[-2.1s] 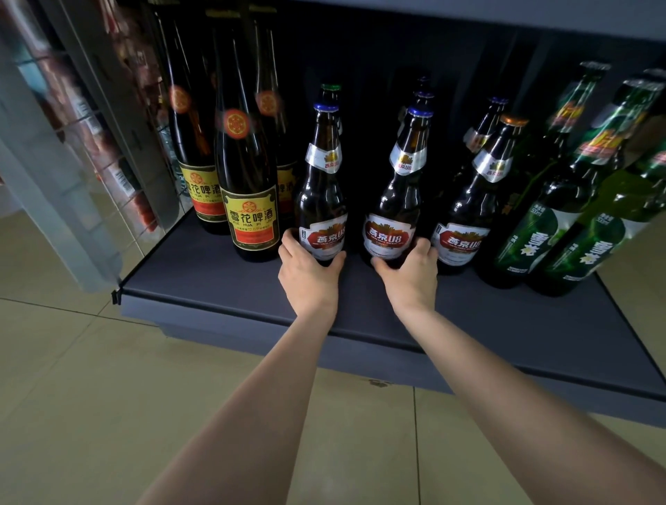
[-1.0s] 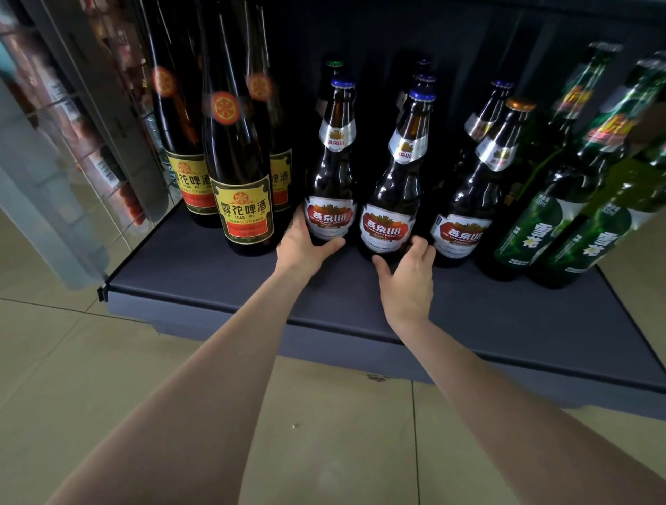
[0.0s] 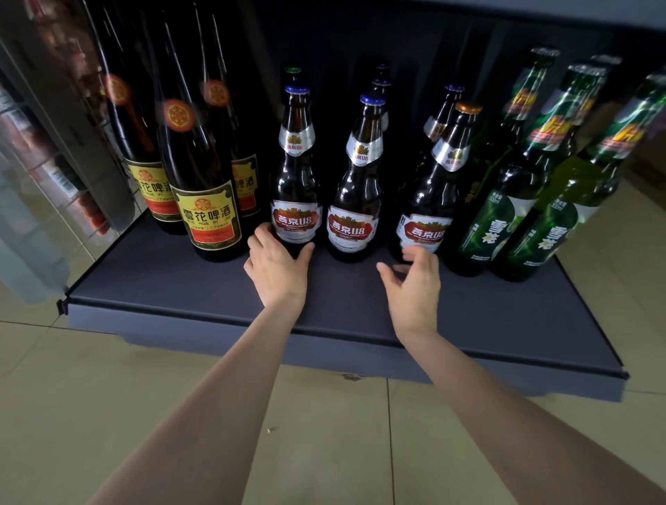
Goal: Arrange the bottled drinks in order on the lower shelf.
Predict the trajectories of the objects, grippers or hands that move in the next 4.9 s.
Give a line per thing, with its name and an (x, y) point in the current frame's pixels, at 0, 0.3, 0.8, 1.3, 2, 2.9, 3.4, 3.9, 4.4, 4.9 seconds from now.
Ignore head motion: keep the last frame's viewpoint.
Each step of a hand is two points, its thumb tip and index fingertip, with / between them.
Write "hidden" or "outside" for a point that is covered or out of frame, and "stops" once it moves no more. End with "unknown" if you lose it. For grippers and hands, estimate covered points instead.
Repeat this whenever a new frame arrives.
tall brown beer bottle with yellow label: (195, 157) (195, 157) (195, 157) (195, 157) (194, 155) (199, 155) (123, 156) (129, 158) (127, 157) (177, 156)
tall brown beer bottle with yellow label: (231, 133) (231, 133) (231, 133) (231, 133) (231, 133) (231, 133) (221, 130) (232, 124) (225, 119) (224, 119)
left hand: (306, 241)/(265, 225) (356, 258)/(315, 231) (369, 247)/(325, 234) (373, 247)/(327, 233) (230, 244)/(184, 238) (232, 239)/(181, 198) (174, 243)/(114, 208) (174, 246)/(116, 208) (175, 245)/(116, 209) (217, 246)/(170, 206)
right hand: (382, 265)/(400, 251) (396, 251)/(448, 229) (394, 246)/(435, 240) (397, 250)/(438, 242) (276, 254)/(297, 225) (240, 265)/(239, 212) (215, 219)/(263, 192) (230, 196)/(278, 182) (230, 214)/(268, 187) (279, 273)/(288, 253)

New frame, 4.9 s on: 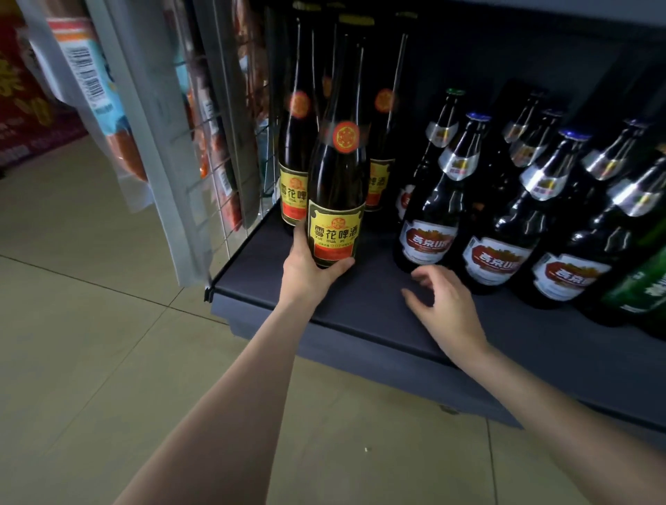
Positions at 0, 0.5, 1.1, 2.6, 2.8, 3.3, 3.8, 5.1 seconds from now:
brown Yanjing beer bottle with blue cap: (440, 203) (440, 203) (439, 200) (427, 196) (427, 196) (425, 197) (427, 197) (433, 202)
tall brown beer bottle with yellow label: (339, 170) (374, 165) (377, 162) stops
left hand: (351, 258)/(309, 213) (381, 248)/(335, 206) (372, 243)/(335, 212) (369, 248)/(332, 224) (402, 264)/(368, 245) (419, 259)/(381, 232) (432, 255)/(383, 233) (317, 229)/(268, 207)
right hand: (403, 292)/(413, 273) (415, 277)/(450, 243) (420, 275)/(450, 245) (425, 267)/(444, 264) (483, 280)/(505, 284) (471, 281)/(510, 266) (470, 279)/(510, 263) (335, 238)/(387, 220)

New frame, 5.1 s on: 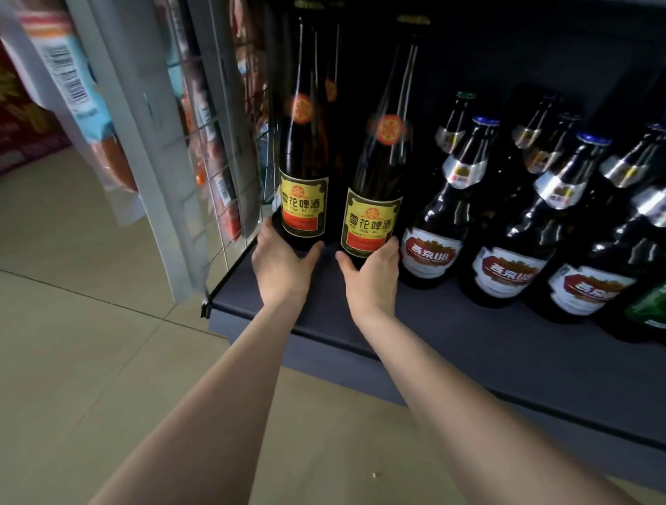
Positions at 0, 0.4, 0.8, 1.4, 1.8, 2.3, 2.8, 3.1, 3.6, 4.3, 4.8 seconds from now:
tall brown beer bottle with yellow label: (303, 149) (301, 151) (290, 160) (296, 156) (270, 162) (260, 161) (251, 159) (249, 161) (275, 162) (306, 156) (309, 152)
tall brown beer bottle with yellow label: (333, 123) (333, 123) (333, 123) (333, 123) (333, 123) (325, 130) (328, 129) (321, 135) (323, 138) hidden hidden
left hand: (320, 239)/(269, 216) (325, 235)/(287, 212) (317, 246)/(274, 216) (321, 244)/(283, 217) (301, 251)/(256, 218) (290, 248)/(245, 215) (282, 246)/(240, 211) (282, 243)/(242, 209) (303, 251)/(268, 217) (327, 243)/(290, 209) (328, 240)/(291, 206)
right hand: (340, 249)/(393, 230) (344, 246)/(394, 232) (343, 250)/(389, 237) (342, 249)/(389, 237) (338, 273)/(367, 252) (301, 209)/(341, 189) (305, 189)/(349, 185) (297, 206)/(345, 197) (319, 276)/(339, 254) (348, 251)/(394, 235) (348, 250)/(393, 235)

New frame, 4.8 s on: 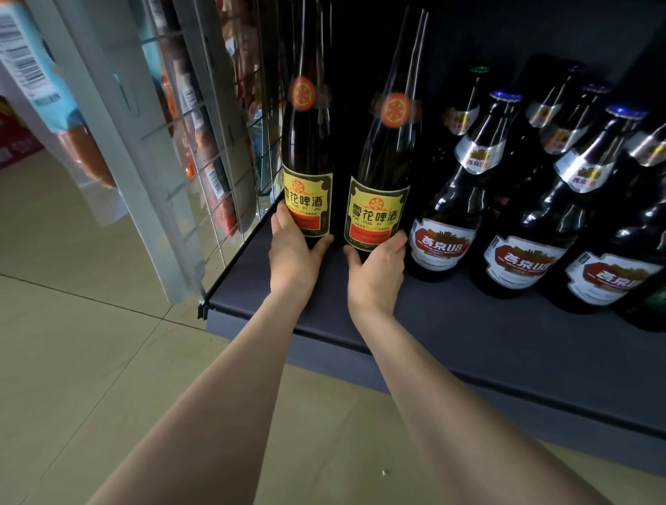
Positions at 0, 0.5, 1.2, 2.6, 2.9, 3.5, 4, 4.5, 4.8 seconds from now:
tall brown beer bottle with yellow label: (385, 153) (385, 152) (374, 174) stops
tall brown beer bottle with yellow label: (306, 138) (304, 138) (310, 164) (310, 164) (310, 164) (310, 164) (310, 164) hidden hidden
left hand: (328, 232)/(288, 198) (327, 227)/(285, 196) (330, 255)/(304, 234) (560, 320)/(540, 295) outside/(640, 287) outside/(621, 274) outside/(619, 277) outside outside
right hand: (350, 242)/(398, 225) (351, 243)/(396, 229) (399, 281)/(415, 261) outside outside outside outside outside outside

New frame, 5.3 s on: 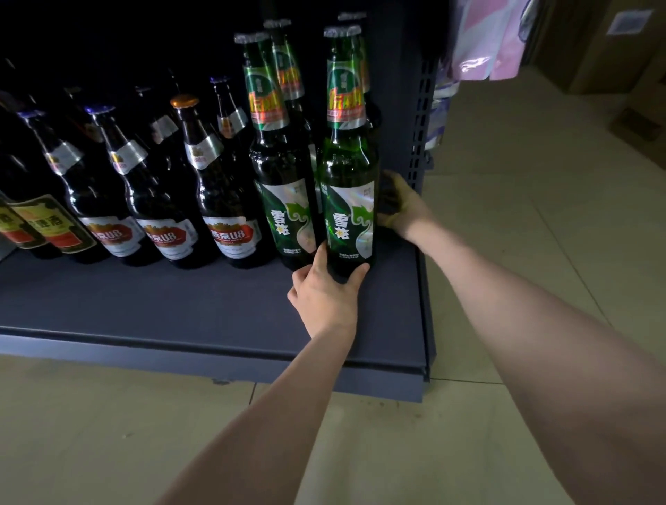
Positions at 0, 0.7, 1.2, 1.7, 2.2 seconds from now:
green Snow beer bottle: (349, 165) (349, 165) (349, 164) (353, 163) (362, 166)
right hand: (364, 220)/(377, 179) (359, 218)/(377, 178) (367, 227)/(386, 189) (370, 235)/(372, 205) (374, 237)/(376, 209)

